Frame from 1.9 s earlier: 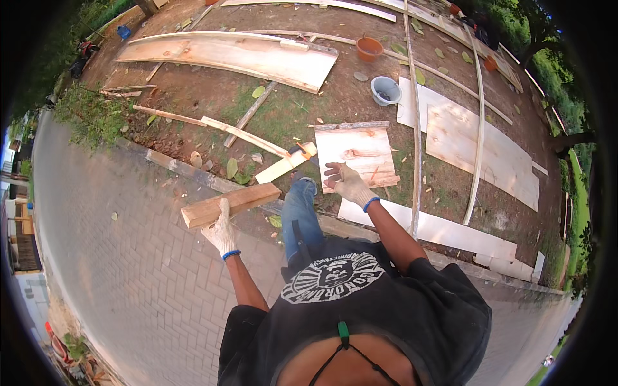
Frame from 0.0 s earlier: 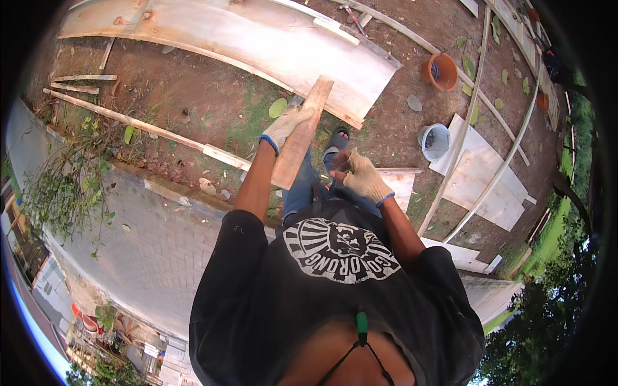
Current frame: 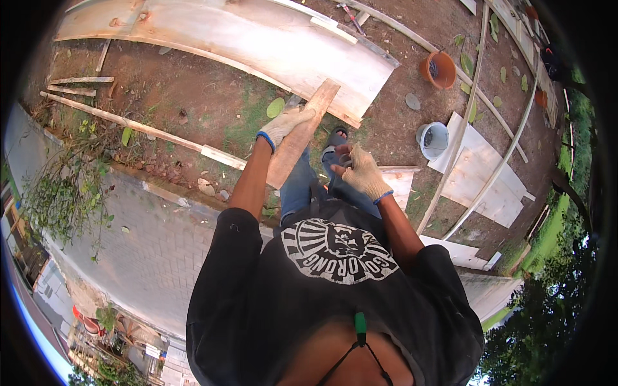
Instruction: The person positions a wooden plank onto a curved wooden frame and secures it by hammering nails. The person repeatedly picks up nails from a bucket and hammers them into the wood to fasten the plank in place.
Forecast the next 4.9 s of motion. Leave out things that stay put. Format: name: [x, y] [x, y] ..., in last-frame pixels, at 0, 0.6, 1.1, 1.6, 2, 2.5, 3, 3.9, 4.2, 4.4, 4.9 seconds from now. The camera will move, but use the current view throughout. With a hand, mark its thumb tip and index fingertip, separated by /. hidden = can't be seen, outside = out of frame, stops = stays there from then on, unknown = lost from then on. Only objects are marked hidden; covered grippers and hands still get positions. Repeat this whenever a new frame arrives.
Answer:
short wooden plank: [303, 134] [314, 118] [298, 84] [294, 84] [296, 85] [284, 79] [286, 80] [295, 82] stops
left hand: [311, 111]/[309, 112] [311, 105]/[299, 106] [278, 94]/[286, 73] [274, 88]/[282, 74] [277, 85]/[284, 70] [268, 82]/[273, 65] [269, 82]/[276, 66] [279, 88]/[288, 69] [284, 86]/[287, 71] [288, 78]/[285, 71] [289, 77]/[287, 72]
right hand: [333, 169]/[341, 151] [338, 132]/[334, 119] [312, 91]/[312, 86] [308, 91]/[309, 86] [311, 92]/[311, 86] [296, 85]/[297, 81] [298, 87]/[298, 80] [308, 97]/[306, 81] [309, 89]/[309, 82] [310, 86]/[311, 83] [310, 92]/[311, 90]

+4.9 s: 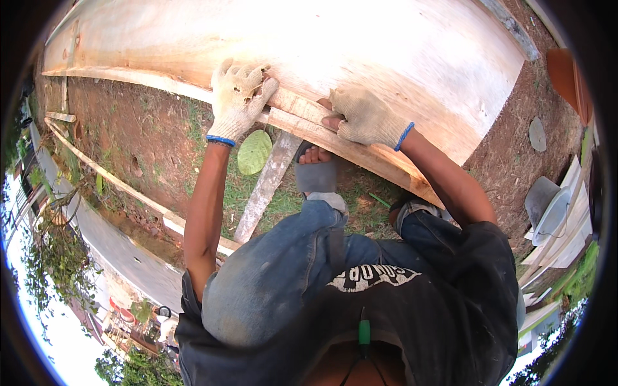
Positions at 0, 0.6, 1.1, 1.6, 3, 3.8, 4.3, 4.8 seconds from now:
short wooden plank: [295, 104] [295, 104] [298, 104] [294, 105] [301, 94] [297, 100] [327, 54] [287, 31]
left hand: [273, 84]/[267, 72] [269, 76]/[264, 69] [266, 77]/[262, 72] [258, 75]/[261, 73] [274, 48]/[261, 48] [266, 62]/[257, 59] [291, 74]/[282, 46] [320, 84]/[309, 78]
right hand: [328, 122]/[334, 111] [319, 139]/[323, 103] [320, 136]/[322, 100] [333, 143]/[324, 95] [333, 113]/[330, 88] [336, 118]/[330, 98] [383, 39]/[382, 29] [325, 82]/[333, 42]

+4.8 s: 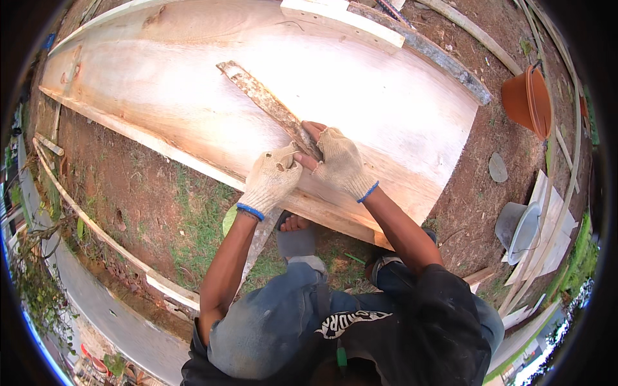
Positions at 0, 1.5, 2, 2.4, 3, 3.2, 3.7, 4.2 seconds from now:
short wooden plank: [273, 108] [269, 170] [258, 167] [263, 170] [265, 129] [260, 98] [347, 88] [294, 130]
left hand: [300, 159]/[290, 153] [225, 141]/[218, 139] [216, 158]/[202, 149] [251, 177]/[244, 157] [260, 133]/[258, 111] [260, 108]/[244, 88] [298, 129]/[293, 111] [255, 142]/[252, 126]
right hand: [304, 157]/[312, 120] [308, 190]/[311, 183] [315, 207]/[309, 172] [317, 201]/[314, 179] [343, 152]/[339, 126] [344, 143]/[349, 110] [311, 163]/[312, 111] [321, 159]/[322, 121]

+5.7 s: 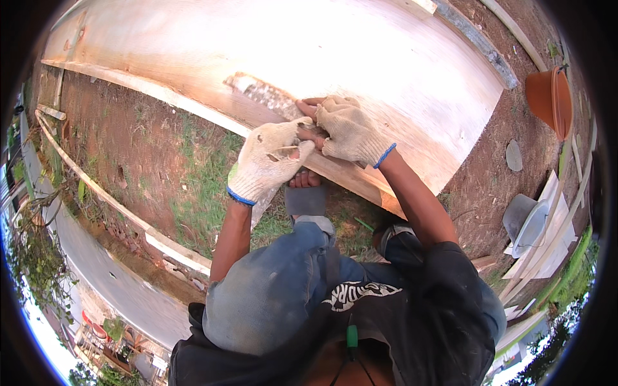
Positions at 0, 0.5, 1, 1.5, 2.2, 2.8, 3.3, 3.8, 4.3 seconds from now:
short wooden plank: [288, 108] [294, 128] [302, 120] [335, 33] [268, 112] [280, 121] [288, 124] stops
left hand: [301, 147]/[300, 131] [281, 134]/[277, 102] [284, 126]/[285, 97] [319, 76]/[310, 63] [213, 113]/[209, 104] [248, 98]/[243, 87] stops
right hand: [310, 136]/[311, 94] [327, 160]/[321, 121] [366, 145]/[360, 123] [375, 66]/[397, 34] [287, 137]/[281, 111] [305, 143]/[296, 115] [316, 129]/[308, 101] [308, 147]/[296, 114] [313, 123]/[307, 96]

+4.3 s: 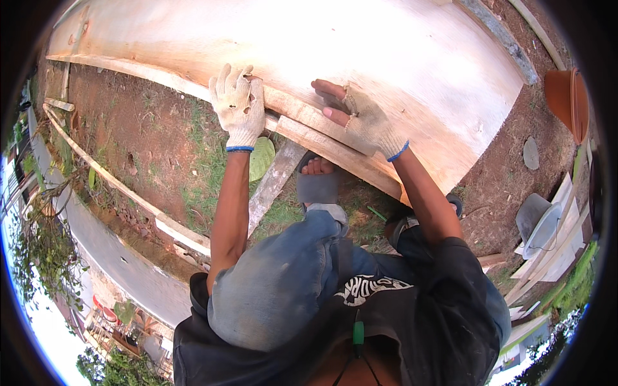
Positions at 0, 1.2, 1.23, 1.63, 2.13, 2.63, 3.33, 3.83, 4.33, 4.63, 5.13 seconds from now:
short wooden plank: [295, 109] [284, 110] [282, 110] [273, 102] [273, 103] [287, 104] [225, 74] [219, 85] [227, 85] stops
left hand: [257, 81]/[252, 71] [254, 87]/[250, 78] [254, 87]/[250, 79] [228, 118]/[243, 77] [237, 103]/[243, 74] [239, 101]/[246, 71] [242, 119]/[193, 113] [187, 66]/[151, 68] [194, 54]/[160, 52] [197, 58]/[163, 54] [202, 59]/[154, 70]
right hand: [324, 109]/[319, 81] [315, 156]/[301, 102] [316, 156]/[300, 103] [324, 151]/[302, 100] [318, 153]/[303, 101] [327, 126]/[330, 105] [241, 89]/[253, 79] [239, 95]/[246, 84] [240, 93]/[249, 82] [246, 98]/[255, 88] [247, 101]/[256, 86]

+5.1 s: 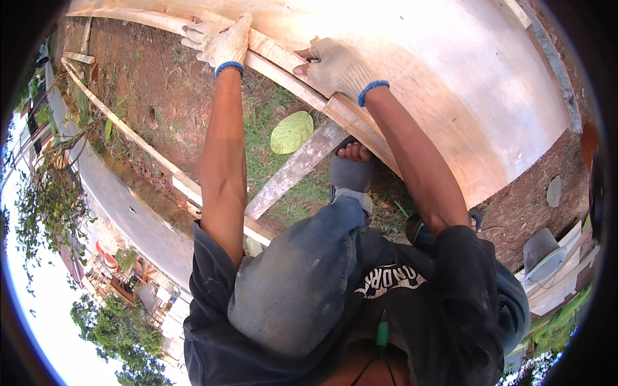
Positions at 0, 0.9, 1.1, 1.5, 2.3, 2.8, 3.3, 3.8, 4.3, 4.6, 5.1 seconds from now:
short wooden plank: [270, 50] [271, 52] [274, 51] [272, 52] [257, 47] [233, 50] [294, 103] [354, 98] [356, 96] [367, 100] [357, 99]
left hand: [247, 17]/[189, 23] [254, 23]/[197, 35] [254, 23]/[197, 37] [254, 22]/[194, 40] [232, 17]/[180, 20] [159, 20]/[151, 27] [345, 218]/[323, 177] [461, 189]/[481, 150] [317, 55]/[311, 49] [317, 54]/[313, 46] [313, 51]/[309, 33]
right hand: [294, 70]/[304, 55] [311, 112]/[307, 62] [318, 108]/[313, 66] [320, 105]/[311, 65] [314, 107]/[307, 64] [319, 107]/[307, 70] [322, 111]/[312, 78] [401, 94]/[371, 76] [380, 101]/[365, 87] [397, 110]/[400, 101] [388, 133]/[394, 109]

